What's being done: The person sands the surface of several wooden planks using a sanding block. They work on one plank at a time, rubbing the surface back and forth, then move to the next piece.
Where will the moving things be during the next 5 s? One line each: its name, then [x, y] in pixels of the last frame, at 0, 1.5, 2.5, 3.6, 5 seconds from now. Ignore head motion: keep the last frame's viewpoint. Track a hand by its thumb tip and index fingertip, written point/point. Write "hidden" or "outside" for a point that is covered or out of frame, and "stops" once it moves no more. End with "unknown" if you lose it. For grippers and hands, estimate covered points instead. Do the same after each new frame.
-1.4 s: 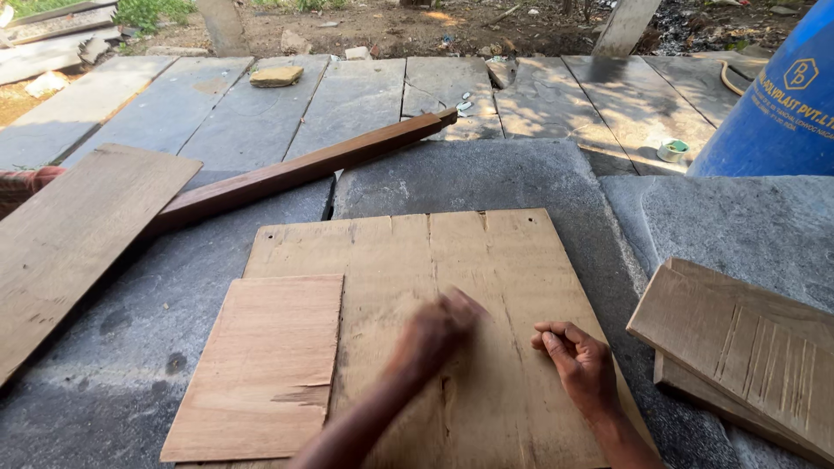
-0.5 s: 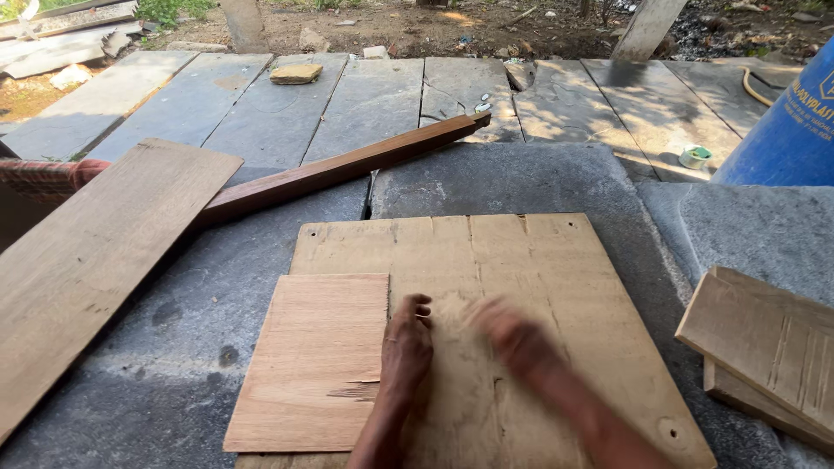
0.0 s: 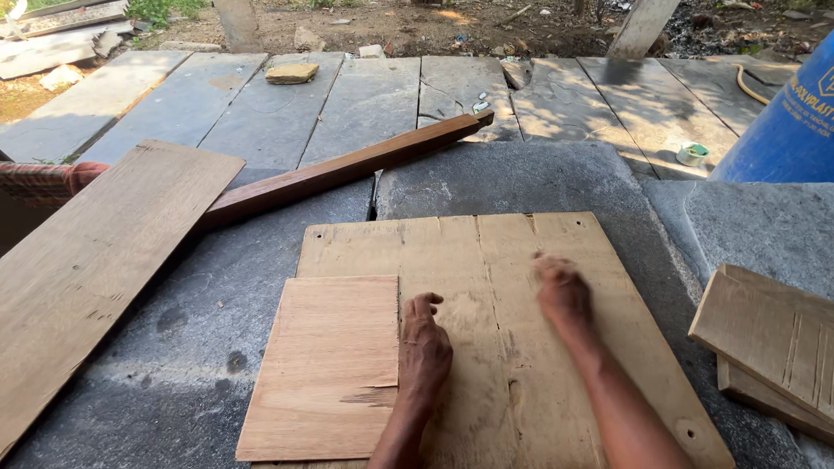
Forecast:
small reddish-brown sandpaper piece: [540, 259] [430, 248] [402, 245] [467, 219] [430, 221]
left hand: [430, 329]/[436, 304] [458, 329]/[452, 300] [455, 329]/[453, 299] [452, 323]/[449, 298] [450, 331]/[453, 301]
right hand: [544, 265]/[536, 279] [455, 249]/[448, 260] [414, 244]/[410, 245] [467, 222]/[471, 232] [432, 214]/[420, 207]

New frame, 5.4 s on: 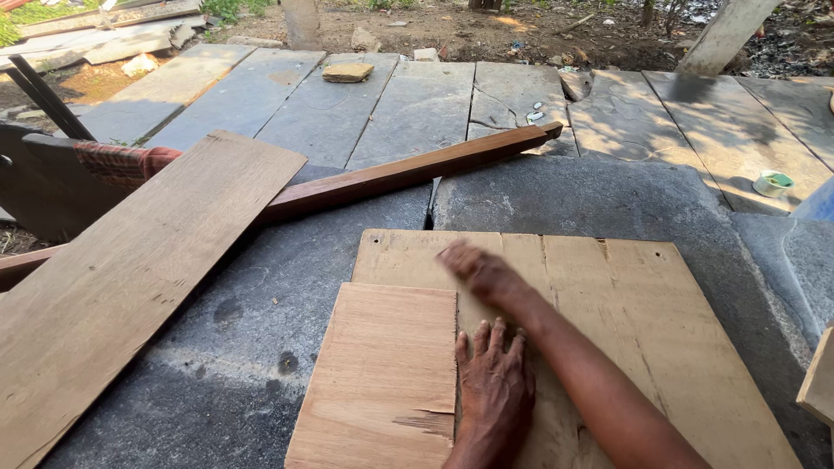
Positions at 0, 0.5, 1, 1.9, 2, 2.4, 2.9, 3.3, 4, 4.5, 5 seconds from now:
small reddish-brown sandpaper piece: [450, 251] [460, 246] [424, 274] [398, 268] [406, 248] [394, 230] [349, 250] [383, 232] [383, 232] [416, 228] [377, 250]
left hand: [522, 366]/[517, 337] [522, 367]/[519, 333] [516, 367]/[501, 325] [427, 354]/[425, 317] stops
right hand: [470, 261]/[451, 256] [471, 245]/[449, 241] [440, 270]/[415, 273] [421, 269]/[397, 270] [414, 254]/[404, 252] [384, 256]/[361, 259] [364, 257]/[349, 257] [397, 241]/[383, 240] [390, 240]/[383, 243] [424, 231]/[408, 231] [387, 253]/[374, 252]

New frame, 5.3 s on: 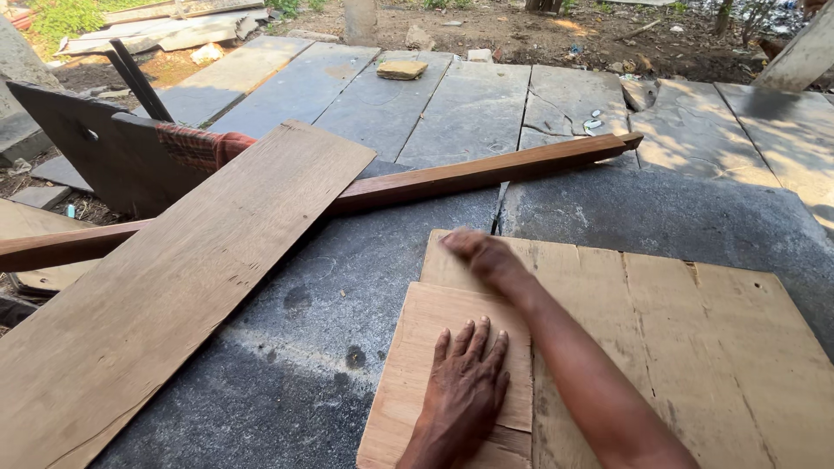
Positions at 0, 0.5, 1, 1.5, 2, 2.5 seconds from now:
small reddish-brown sandpaper piece: [448, 241] [421, 274] [555, 251] [542, 277] [628, 263] [549, 289]
right hand: [465, 246]/[444, 244] [440, 271]/[412, 271] [563, 268]/[546, 262] [562, 271]/[534, 260] [625, 257]/[623, 261] [563, 303]/[539, 295]

